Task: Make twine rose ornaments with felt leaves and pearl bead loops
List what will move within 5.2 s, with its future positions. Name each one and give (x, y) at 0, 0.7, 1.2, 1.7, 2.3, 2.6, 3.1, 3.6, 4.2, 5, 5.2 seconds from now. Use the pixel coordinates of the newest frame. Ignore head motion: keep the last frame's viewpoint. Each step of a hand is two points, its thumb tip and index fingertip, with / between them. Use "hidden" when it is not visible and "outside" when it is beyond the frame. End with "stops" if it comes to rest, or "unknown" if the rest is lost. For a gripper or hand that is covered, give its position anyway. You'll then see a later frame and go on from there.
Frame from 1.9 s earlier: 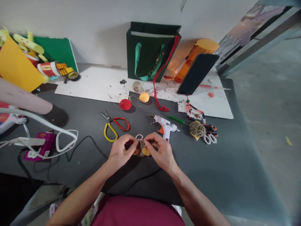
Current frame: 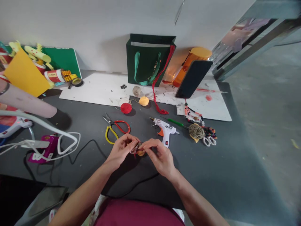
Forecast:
twine rose ornament with yellow felt leaves and pearl loops: (140, 150) (139, 153) (141, 157) (141, 159) (140, 162) (142, 163) (142, 161) (143, 161) (143, 160) stops
left hand: (138, 141)/(136, 144) (138, 145)/(138, 147) (140, 146)/(139, 147) (141, 146)/(140, 149) (141, 150)/(140, 154) (141, 153)/(143, 157) (144, 149)/(141, 157) (144, 151)/(143, 152) (138, 149)/(143, 148) (137, 147)/(142, 142) (136, 148)/(142, 142)
right hand: (145, 148)/(143, 149) (147, 137)/(148, 141) (147, 137)/(148, 141) (146, 139)/(148, 142) (143, 140)/(145, 143) (142, 141)/(143, 146) (144, 146)/(138, 144) (143, 151)/(144, 155) (145, 147)/(139, 147) (147, 148)/(145, 148) (149, 147)/(146, 149)

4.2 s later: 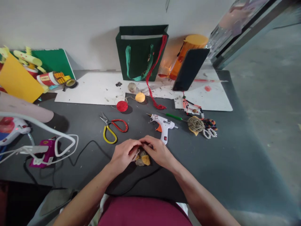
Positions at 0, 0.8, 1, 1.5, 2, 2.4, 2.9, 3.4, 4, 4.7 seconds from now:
twine rose ornament with yellow felt leaves and pearl loops: (142, 158) (141, 157) (142, 156) (140, 152) (140, 154) (141, 155) (141, 155) (141, 156) (139, 154) (137, 152)
left hand: (136, 146)/(141, 145) (135, 146)/(139, 140) (134, 146)/(140, 140) (130, 146)/(135, 143) (135, 149)/(137, 147) (133, 149)/(136, 150) (133, 150)/(136, 150) (134, 150)/(136, 150) (129, 152)/(133, 153) (126, 150)/(126, 155)
right hand: (143, 144)/(137, 145) (145, 145)/(143, 146) (148, 144)/(145, 146) (150, 146)/(148, 149) (142, 145)/(141, 146) (142, 144)/(141, 147) (147, 143)/(146, 148) (143, 145)/(144, 147) (143, 145)/(143, 147) (146, 145)/(144, 150)

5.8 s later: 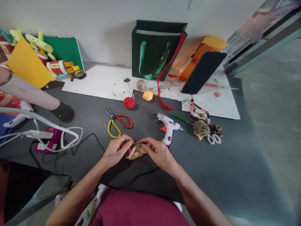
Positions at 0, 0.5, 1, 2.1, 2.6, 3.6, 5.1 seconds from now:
twine rose ornament with yellow felt leaves and pearl loops: (136, 151) (138, 149) (139, 153) (141, 155) (140, 157) (140, 155) (141, 152)
left hand: (132, 141)/(132, 145) (133, 140)/(128, 147) (141, 144)/(137, 147) (141, 147)/(138, 146) (136, 146)/(141, 149) (135, 144)/(138, 146) (133, 142)/(137, 143)
right hand: (143, 145)/(138, 145) (143, 144)/(140, 144) (143, 148)/(145, 151) (143, 147)/(142, 150) (142, 144)/(137, 143) (142, 145)/(140, 145) (143, 144)/(145, 148)

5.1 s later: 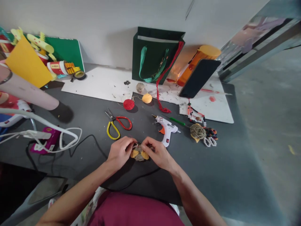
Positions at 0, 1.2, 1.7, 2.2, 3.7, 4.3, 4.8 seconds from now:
twine rose ornament with yellow felt leaves and pearl loops: (140, 153) (140, 158) (143, 160) (143, 160) (142, 149) (145, 150) (143, 154)
left hand: (132, 143)/(136, 145) (140, 146)/(142, 146) (144, 153)/(141, 155) (144, 153)/(139, 154) (139, 145)/(138, 150) (142, 153)/(139, 154) (141, 150)/(140, 153)
right hand: (142, 145)/(144, 150) (139, 147)/(140, 147) (140, 143)/(141, 146) (139, 143)/(141, 146) (141, 147)/(146, 149) (146, 160)/(139, 154) (144, 149)/(143, 151)

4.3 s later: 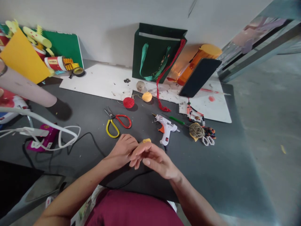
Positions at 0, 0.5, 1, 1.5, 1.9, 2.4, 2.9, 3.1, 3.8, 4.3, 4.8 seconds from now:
twine rose ornament with yellow felt leaves and pearl loops: (144, 148) (143, 153) (142, 153) (141, 155) (142, 155) (140, 157) (139, 156) (140, 154) (142, 154) (144, 151) (143, 151)
left hand: (141, 151)/(138, 153) (141, 148)/(139, 151) (138, 147)/(138, 151) (138, 148)/(141, 148) (136, 147)/(142, 146) (138, 146)/(141, 145) (138, 146)/(142, 146) (138, 146)/(142, 146) (139, 145)/(142, 147) (137, 142)/(139, 145) (136, 141)/(135, 147)
right hand: (146, 158)/(139, 152) (143, 147)/(143, 149) (145, 143)/(140, 141) (142, 146)/(138, 146) (142, 145)/(142, 146) (141, 147)/(142, 149) (141, 148)/(143, 148) (142, 147)/(145, 146) (144, 148)/(144, 151) (148, 151)/(152, 156) (144, 148)/(146, 152)

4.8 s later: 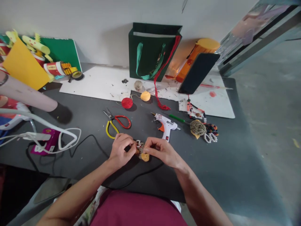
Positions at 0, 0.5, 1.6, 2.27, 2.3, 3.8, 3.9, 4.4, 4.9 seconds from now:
twine rose ornament with yellow felt leaves and pearl loops: (142, 151) (140, 156) (142, 159) (142, 156) (142, 156) (143, 150) (142, 153) (137, 152) (138, 152)
left hand: (135, 142)/(134, 148) (139, 145)/(138, 150) (143, 151)/(138, 153) (140, 148)/(136, 153) (140, 148)/(136, 153) (137, 147)/(138, 150) (137, 146)/(137, 150) (135, 145)/(138, 146) (135, 145)/(138, 146)
right hand: (142, 148)/(145, 152) (141, 145)/(145, 148) (140, 149)/(141, 152) (141, 146)/(141, 148) (141, 145)/(141, 147) (142, 144)/(141, 142) (141, 142)/(139, 140) (141, 146)/(138, 147) (140, 143)/(139, 143)

